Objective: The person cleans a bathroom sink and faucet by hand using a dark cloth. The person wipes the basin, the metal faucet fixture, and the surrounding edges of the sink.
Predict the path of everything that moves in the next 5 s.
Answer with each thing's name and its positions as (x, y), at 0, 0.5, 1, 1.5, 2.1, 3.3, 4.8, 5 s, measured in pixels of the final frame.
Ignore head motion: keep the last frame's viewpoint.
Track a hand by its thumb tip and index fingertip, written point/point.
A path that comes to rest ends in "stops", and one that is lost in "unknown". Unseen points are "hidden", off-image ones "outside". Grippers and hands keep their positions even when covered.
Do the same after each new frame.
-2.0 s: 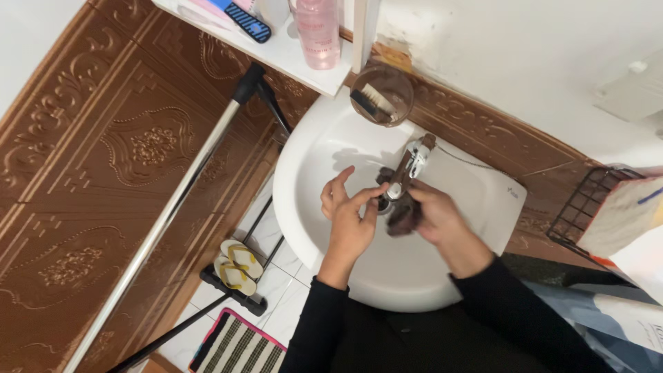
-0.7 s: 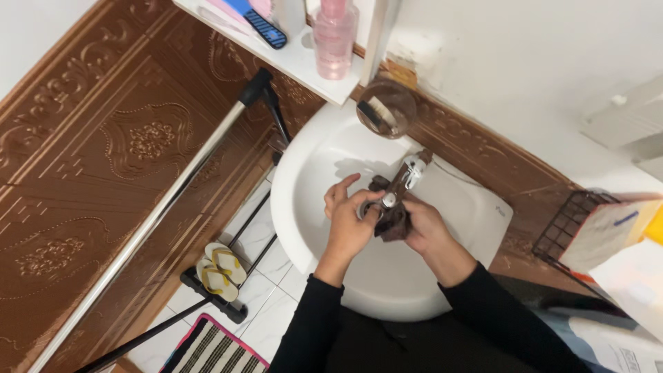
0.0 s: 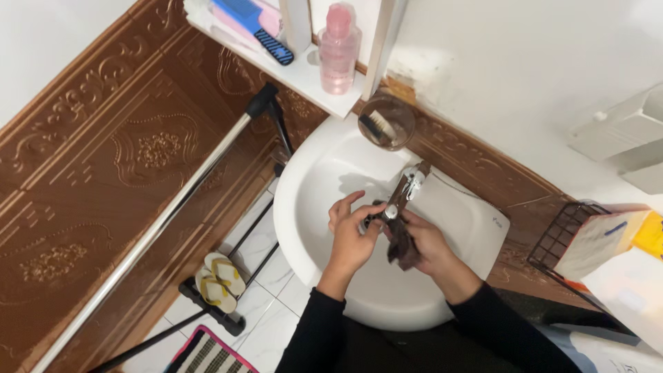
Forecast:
dark cloth: (400, 241) (452, 200) (455, 191) (450, 186) (474, 209) (485, 260) (443, 298) (427, 325)
left hand: (379, 224)/(386, 210) (379, 227)/(386, 206) (379, 229)/(383, 203) (383, 234)/(387, 203) (383, 240)/(384, 206) (442, 253)/(450, 228) (393, 303)/(407, 296) (378, 301)/(392, 296)
right hand: (398, 225)/(387, 209) (424, 220)/(434, 192) (430, 204)/(424, 181) (432, 183)/(432, 175) (471, 230)/(481, 211) (498, 279)/(488, 259) (469, 313)/(448, 309) (451, 327)/(430, 330)

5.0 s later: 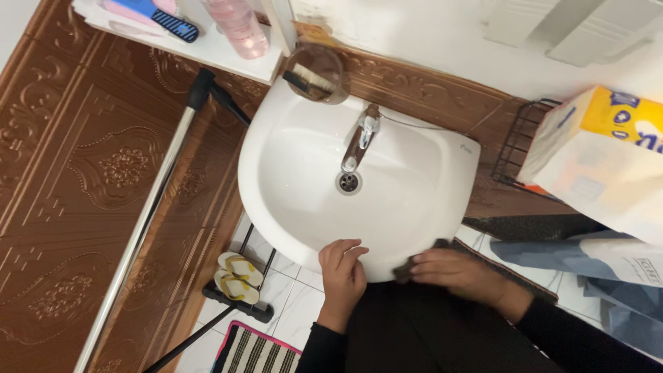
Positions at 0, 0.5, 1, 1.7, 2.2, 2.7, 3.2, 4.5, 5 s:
dark cloth: (410, 268) (389, 259) (375, 275) (346, 271) (301, 253) (305, 263) (275, 240) (257, 215) (272, 217)
left hand: (354, 258)/(364, 249) (328, 256)/(337, 249) (302, 255)/(298, 240) (283, 256)/(272, 241) (271, 256)/(263, 241) (267, 254)/(262, 238) (264, 252)/(258, 236) (265, 223)/(252, 209) (265, 219)/(256, 204)
right hand: (435, 265)/(413, 273) (419, 263)/(395, 270) (385, 286)/(380, 287) (365, 276)/(353, 283) (328, 261)/(312, 266) (328, 264)/(315, 274) (302, 244)/(286, 251) (269, 222)/(253, 206) (299, 226)/(283, 194)

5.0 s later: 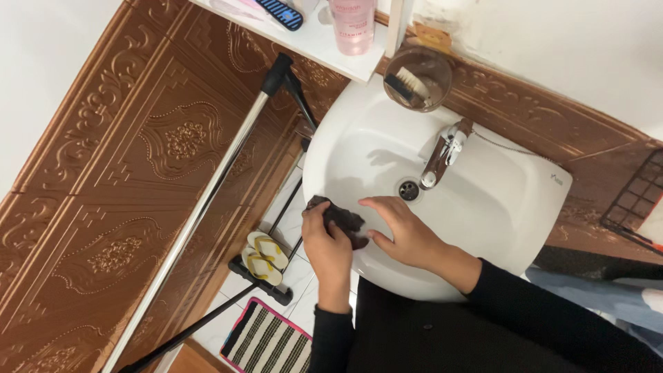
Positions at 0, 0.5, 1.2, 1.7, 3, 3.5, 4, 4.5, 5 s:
dark cloth: (341, 221) (338, 215) (332, 188) (330, 174) (356, 109) (354, 107) (414, 128) (390, 124) (434, 134)
left hand: (333, 222)/(325, 205) (325, 211)/(323, 195) (317, 182)/(317, 161) (316, 166)/(318, 143) (351, 130)/(364, 100) (358, 120)/(366, 102) (394, 151)/(412, 134) (377, 139)/(390, 114) (415, 135)/(439, 118)
right hand: (371, 237)/(361, 203) (368, 242)/(360, 212) (368, 242)/(359, 215) (370, 240)/(363, 213) (375, 232)/(370, 207) (384, 240)/(377, 217) (393, 247)/(384, 224) (383, 238)/(378, 215) (373, 233)/(370, 212)

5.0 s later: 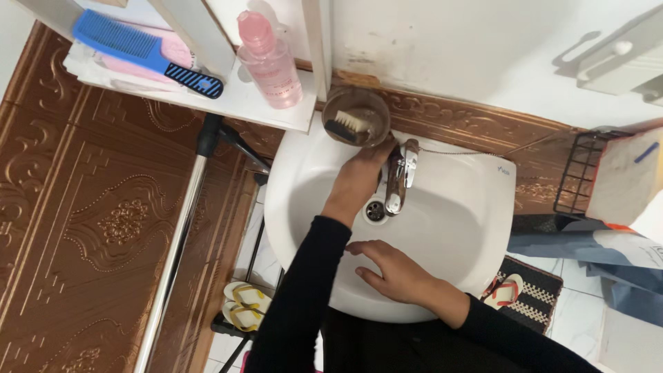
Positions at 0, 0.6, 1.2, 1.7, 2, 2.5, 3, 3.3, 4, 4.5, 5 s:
dark cloth: (392, 157) (332, 205) (334, 176) (305, 226) (301, 233) (298, 198) (310, 249) (318, 258) (344, 279) (345, 256) (360, 279)
left hand: (374, 163)/(392, 142) (328, 205)/(339, 189) (291, 226)/(282, 208) (287, 229)/(275, 210) (280, 229)/(274, 211) (278, 231)/(276, 211) (271, 238)/(279, 215) (270, 238)/(278, 215) (278, 234)/(284, 219) (315, 252)/(318, 241) (332, 260)/(332, 249)
right hand: (359, 273)/(351, 251) (357, 251)/(357, 227) (329, 195)/(330, 179) (313, 231)/(304, 217) (309, 239)/(298, 225) (297, 212)/(297, 198) (314, 255)/(302, 245) (318, 264)/(309, 253) (345, 283)/(332, 275) (345, 264)/(336, 255) (357, 286)/(351, 279)

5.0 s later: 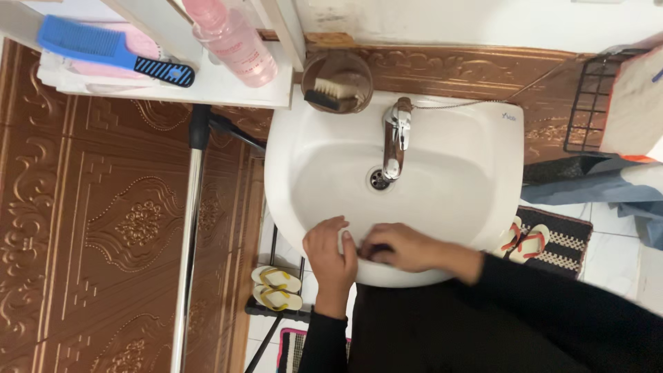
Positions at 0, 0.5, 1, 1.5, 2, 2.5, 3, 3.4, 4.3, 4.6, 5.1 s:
dark cloth: (377, 251) (407, 232) (392, 243) (437, 231) (423, 242) (463, 200) (442, 211) (437, 213) (427, 217) (416, 220) (413, 195)
left hand: (346, 233)/(345, 223) (356, 229)/(364, 229) (360, 225)/(368, 225) (362, 227)/(369, 228) (376, 234)/(379, 237) (403, 241)/(403, 247) (402, 240)/(405, 246) (401, 241)/(404, 246) (399, 241)/(403, 246) (392, 239)/(399, 241) (361, 240)/(367, 232)
right hand: (376, 258)/(368, 251) (411, 247)/(398, 236) (401, 252)/(389, 246) (440, 239)/(427, 237) (432, 244)/(420, 242) (468, 204)/(460, 209) (453, 204)/(441, 208) (456, 193)/(456, 193) (435, 213)/(424, 213) (427, 218)/(414, 217) (416, 205)/(407, 203)

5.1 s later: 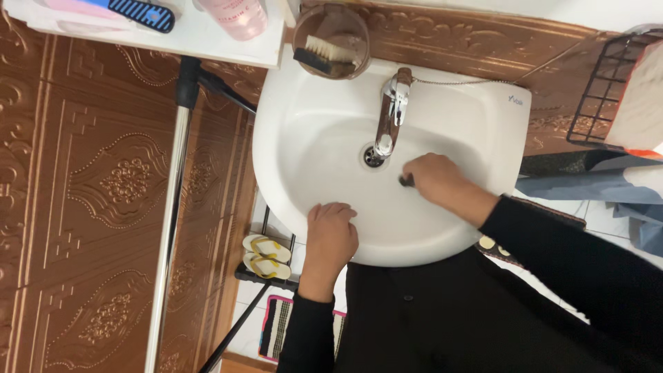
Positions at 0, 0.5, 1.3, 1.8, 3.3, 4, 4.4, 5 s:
dark cloth: (407, 179) (374, 204) (354, 178) (339, 201) (330, 136) (390, 188) (432, 148) (412, 145)
left hand: (347, 223)/(354, 214) (336, 217)/(338, 203) (323, 204)/(330, 199) (313, 202)/(312, 178) (316, 202)/(315, 174) (317, 202)/(317, 176) stops
right hand: (409, 189)/(400, 186) (384, 204)/(370, 201) (360, 185)/(350, 182) (339, 207)/(329, 195) (335, 149)/(324, 138) (401, 189)/(385, 188) (433, 164)/(430, 159) (418, 163)/(420, 162)

